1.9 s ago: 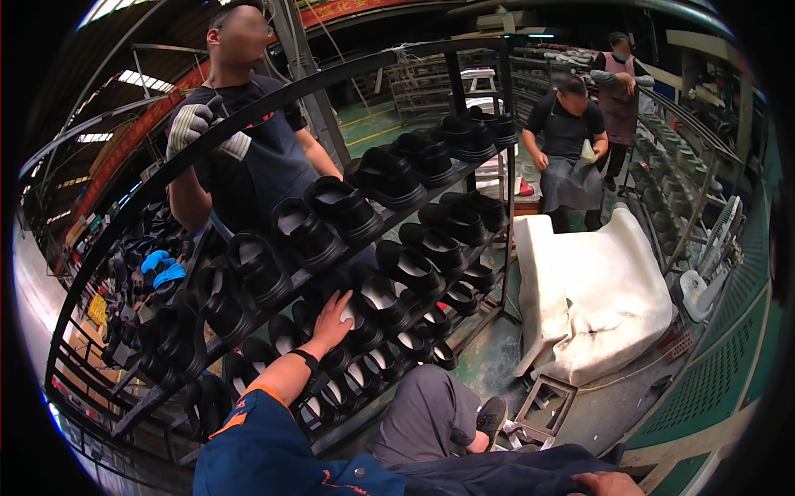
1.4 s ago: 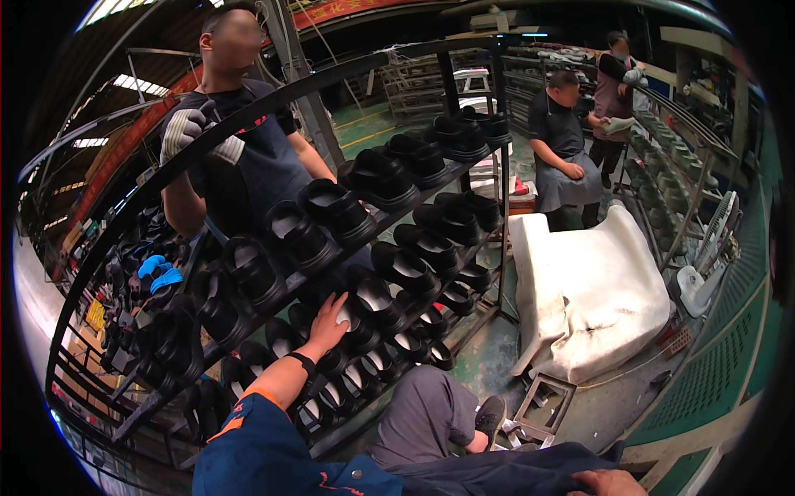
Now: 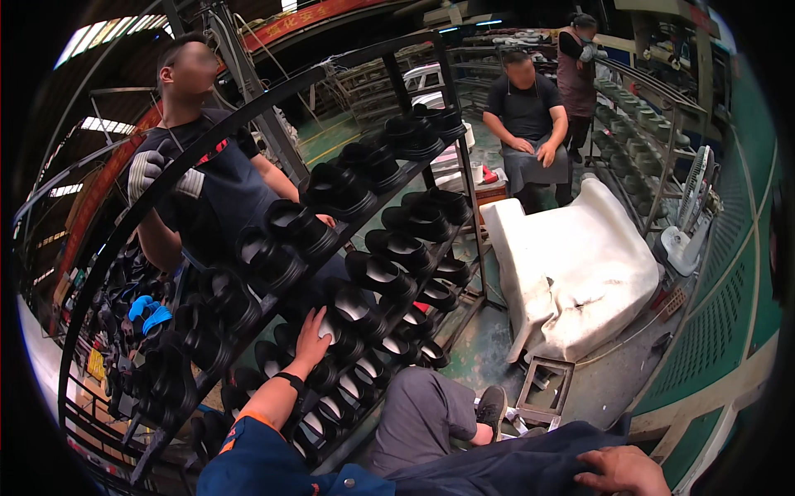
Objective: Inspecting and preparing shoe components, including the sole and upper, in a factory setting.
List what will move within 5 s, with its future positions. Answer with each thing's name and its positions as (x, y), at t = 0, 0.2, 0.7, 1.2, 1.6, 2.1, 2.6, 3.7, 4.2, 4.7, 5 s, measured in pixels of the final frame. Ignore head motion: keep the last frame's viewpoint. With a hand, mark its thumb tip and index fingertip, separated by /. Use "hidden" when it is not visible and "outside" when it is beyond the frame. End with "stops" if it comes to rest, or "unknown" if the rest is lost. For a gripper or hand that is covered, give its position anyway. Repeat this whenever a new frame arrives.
left hand: (328, 337)/(324, 307) (330, 335)/(326, 305) (319, 326)/(317, 301) (312, 327)/(312, 300) (323, 334)/(321, 304) (329, 335)/(325, 306) stops

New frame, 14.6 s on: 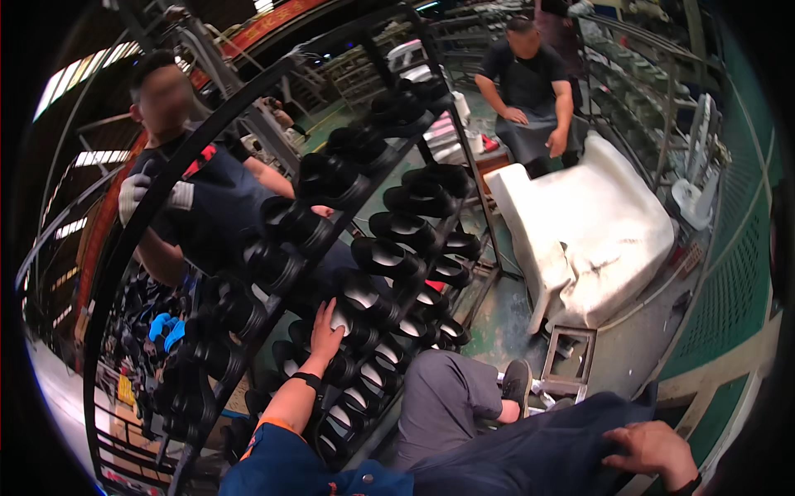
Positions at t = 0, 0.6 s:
left hand: (342, 328)/(334, 299) (324, 322)/(321, 295)

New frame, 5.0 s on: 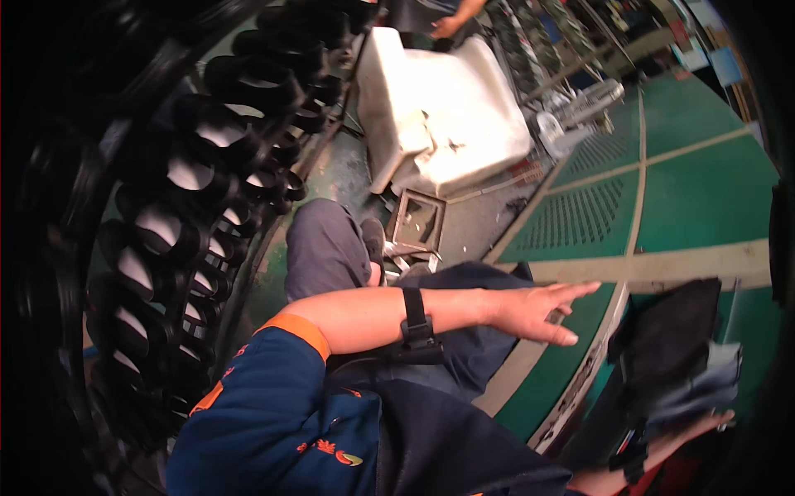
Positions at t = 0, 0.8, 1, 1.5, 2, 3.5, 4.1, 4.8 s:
black shoe with treaded sole: hidden (420, 310) (435, 304) (433, 303) (410, 311) (425, 298) (441, 261) (404, 299)
left hand: (563, 343)/(590, 282) (413, 319)/(413, 290) (426, 328)/(427, 289) (426, 327)/(427, 288) (431, 295)/(437, 264) (458, 246)/(471, 242) (425, 236)/(455, 241) (398, 321)/(400, 286)
right hand: (697, 421)/(704, 400) (480, 260)/(468, 261) (488, 261)/(472, 259) (479, 265)/(461, 261) (459, 251)/(441, 253) (488, 239)/(465, 237) (494, 233)/(471, 222) (449, 235)/(438, 234)

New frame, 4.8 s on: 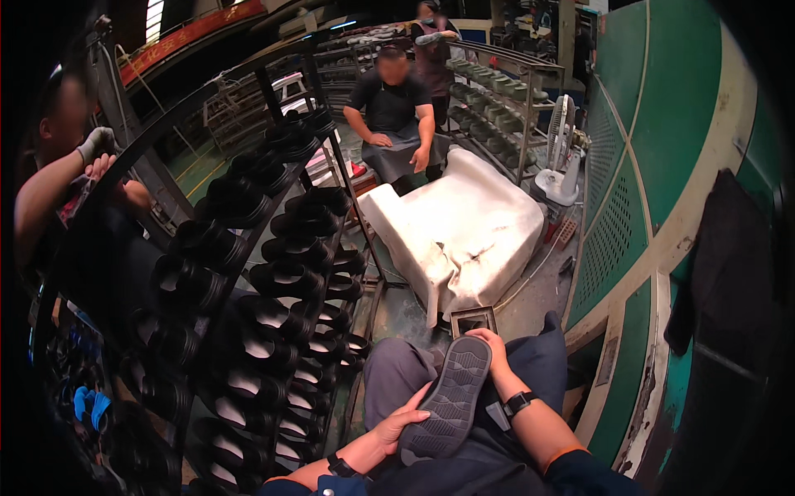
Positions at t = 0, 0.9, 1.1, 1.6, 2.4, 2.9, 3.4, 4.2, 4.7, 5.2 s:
black shoe with treaded sole: (447, 399) (296, 395) (309, 395) (357, 412) hidden hidden hidden hidden hidden hidden
left hand: (427, 414)/(436, 391) (315, 440)/(295, 393) (312, 424)/(292, 390) (352, 410)/(356, 403) (384, 420)/(371, 402) (367, 335)/(366, 324) (405, 334)/(404, 329) (383, 324)/(383, 320) (392, 333)/(390, 331) (400, 333)/(398, 329)
right hand: (473, 335)/(467, 338) (427, 290)/(405, 300) (357, 355)/(332, 372) (399, 388)/(388, 391) (444, 355)/(439, 358) (601, 306)/(587, 301) (758, 338)/(762, 334) (704, 273)/(713, 276) (744, 310)/(753, 309) (749, 298)/(749, 308)

